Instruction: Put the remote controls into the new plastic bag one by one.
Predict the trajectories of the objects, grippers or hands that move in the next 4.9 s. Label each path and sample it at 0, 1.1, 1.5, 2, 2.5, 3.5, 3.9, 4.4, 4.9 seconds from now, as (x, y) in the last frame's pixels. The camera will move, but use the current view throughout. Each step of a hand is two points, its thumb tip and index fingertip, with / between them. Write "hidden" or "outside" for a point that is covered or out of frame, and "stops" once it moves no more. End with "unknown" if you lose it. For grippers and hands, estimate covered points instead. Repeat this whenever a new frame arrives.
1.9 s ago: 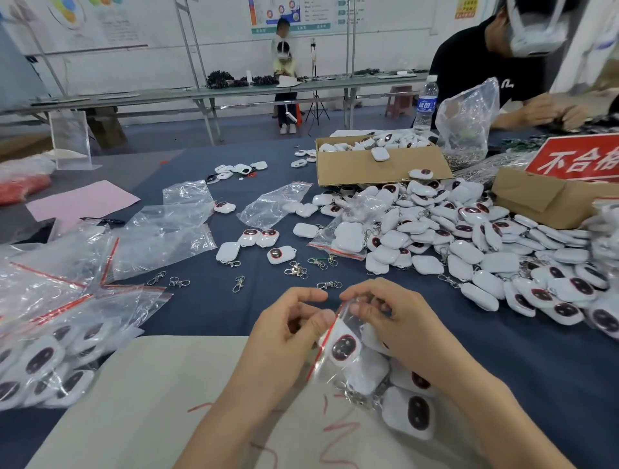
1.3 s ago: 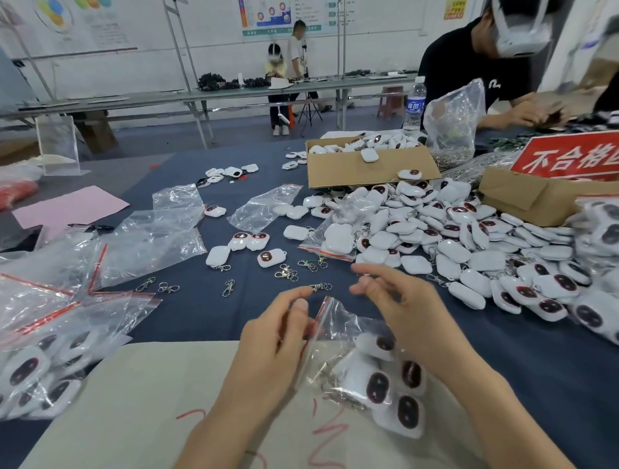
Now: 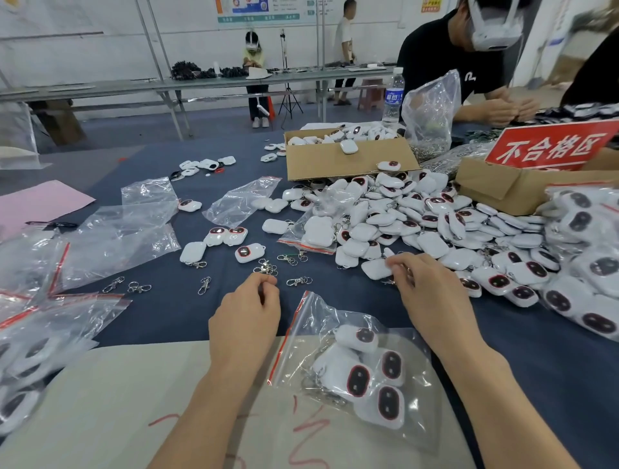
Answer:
white keychain remote with dark oval panel: hidden (329, 280) (320, 282) (318, 285) (322, 288) (320, 284) stops
left hand: (260, 285)/(274, 282) (316, 284)/(319, 266) (312, 273)/(319, 261) (313, 280)/(323, 274) (315, 281)/(327, 268) (320, 292)/(328, 271) (321, 287)/(326, 270) (317, 284)/(319, 280) (319, 290)/(314, 258)
right hand: (397, 266)/(390, 260) (337, 277)/(332, 252) (318, 289)/(315, 271) (321, 280)/(318, 277) (325, 276)/(323, 284) (321, 289)/(320, 280) (323, 288)/(325, 281) (331, 280)/(325, 275) (328, 291)/(325, 269)

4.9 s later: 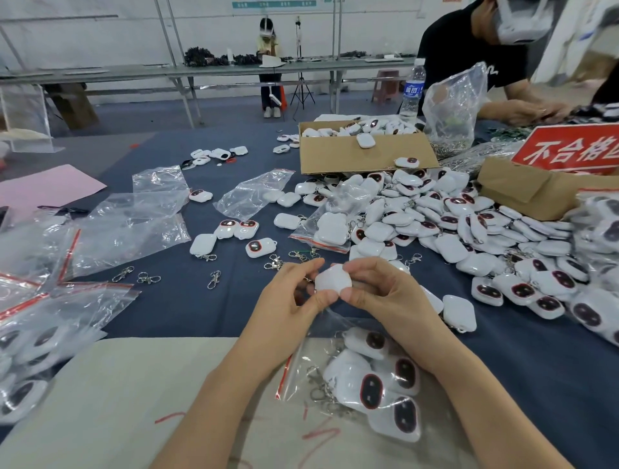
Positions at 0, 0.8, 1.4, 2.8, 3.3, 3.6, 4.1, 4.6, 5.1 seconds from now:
white keychain remote with dark oval panel: (333, 280) (335, 283) (334, 283) (334, 282) (330, 287) (331, 281) (334, 286) (307, 282) (309, 343)
left hand: (333, 291)/(328, 257) (331, 292)/(338, 277) (327, 282)/(339, 277) (327, 294)/(334, 272) (318, 289)/(326, 285) (330, 286)/(337, 277) (326, 279)/(336, 278) (289, 262)/(306, 264) (296, 314)/(307, 318)
right hand: (342, 293)/(340, 270) (346, 287)/(341, 274) (346, 287)/(342, 278) (344, 287)/(336, 267) (339, 298)/(335, 280) (347, 276)/(336, 271) (348, 279)/(339, 275) (337, 282)/(338, 288) (335, 303)/(328, 305)

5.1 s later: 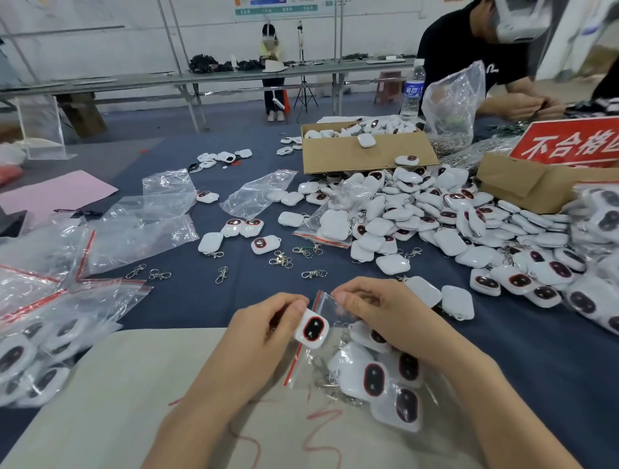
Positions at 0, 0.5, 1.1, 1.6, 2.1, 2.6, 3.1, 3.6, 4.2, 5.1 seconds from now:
white keychain remote with dark oval panel: (311, 329) (313, 323) (339, 319) (349, 322) (343, 322) stops
white keychain remote with dark oval panel: (423, 292) (423, 292) (423, 292) (423, 292) (411, 286) (420, 281) (404, 276) (348, 262) (345, 269) (344, 273)
left hand: (300, 304)/(310, 308) (300, 300)/(310, 306) (317, 305)/(325, 309) (326, 306)/(324, 294) (280, 289)/(291, 279) (272, 273)/(276, 266) (358, 272)/(354, 256) (332, 263)/(350, 240) (334, 267)/(346, 261) (337, 267)/(345, 264)
right hand: (337, 294)/(330, 296) (339, 296)/(329, 293) (339, 294)/(330, 288) (343, 285)/(329, 282) (391, 279)/(403, 254) (404, 269)/(405, 253) (416, 225)/(388, 225) (357, 260)/(345, 249) (350, 263)/(349, 259) (352, 265)/(346, 264)

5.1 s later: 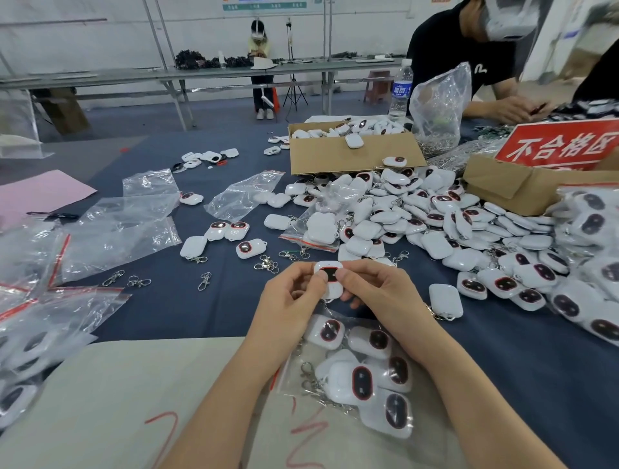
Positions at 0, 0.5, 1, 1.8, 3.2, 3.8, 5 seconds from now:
left hand: (322, 272)/(331, 269) (324, 272)/(334, 268) (326, 273)/(335, 268) (332, 286)/(335, 270) (329, 281)/(333, 271) (337, 289)/(341, 273) (329, 280)/(337, 278)
right hand: (338, 271)/(332, 269) (339, 274)/(334, 268) (339, 272)/(336, 271) (335, 280)/(332, 269) (345, 272)/(342, 265) (348, 278)/(349, 277) (345, 280)/(337, 272)

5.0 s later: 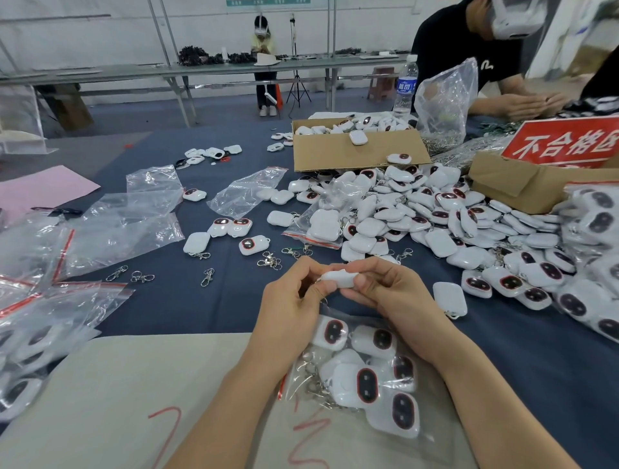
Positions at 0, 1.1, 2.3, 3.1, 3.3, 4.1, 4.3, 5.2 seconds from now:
clear zip bag with red seal holding remotes: (358, 372) (358, 372) (372, 381) (378, 384) stops
white keychain remote with dark oval panel: (339, 278) (271, 277) (336, 365) (339, 371) stops
white keychain remote with dark oval panel: (450, 299) (450, 299) (450, 299) hidden hidden (388, 274) (359, 258) (337, 273)
left hand: (332, 277)/(341, 275) (266, 285)/(271, 272) (307, 367)/(309, 369) (272, 274)/(285, 267) (289, 261)/(298, 263) (386, 300)/(393, 261) (356, 278)/(357, 258) (333, 263)/(342, 265)
right hand: (349, 277)/(341, 269) (331, 283)/(325, 270) (319, 318)/(310, 300) (398, 274)/(392, 252) (383, 275)/(372, 262) (385, 222)/(371, 211) (361, 252)/(355, 229) (346, 263)/(329, 249)

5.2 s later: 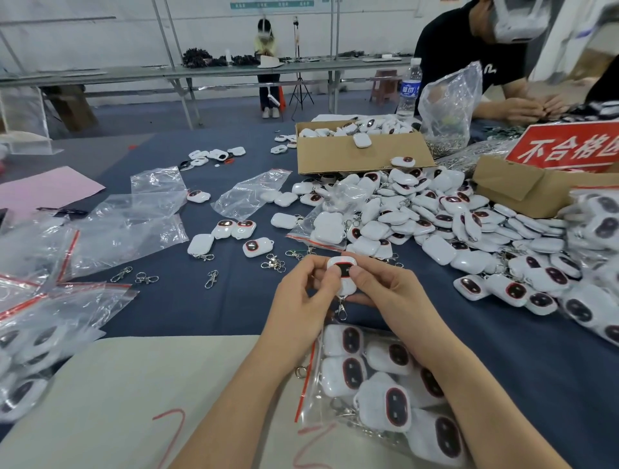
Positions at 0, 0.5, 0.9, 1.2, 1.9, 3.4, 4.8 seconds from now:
left hand: (338, 266)/(347, 268) (340, 265)/(350, 266) (348, 277)/(350, 262) (345, 278)/(350, 262) (345, 274)/(349, 268) (339, 282)/(340, 259) (341, 268)/(360, 263)
right hand: (350, 266)/(334, 252) (353, 260)/(337, 254) (352, 264)/(337, 254) (348, 272)/(334, 256) (345, 270)/(342, 247) (356, 278)/(343, 258) (359, 272)/(350, 263)

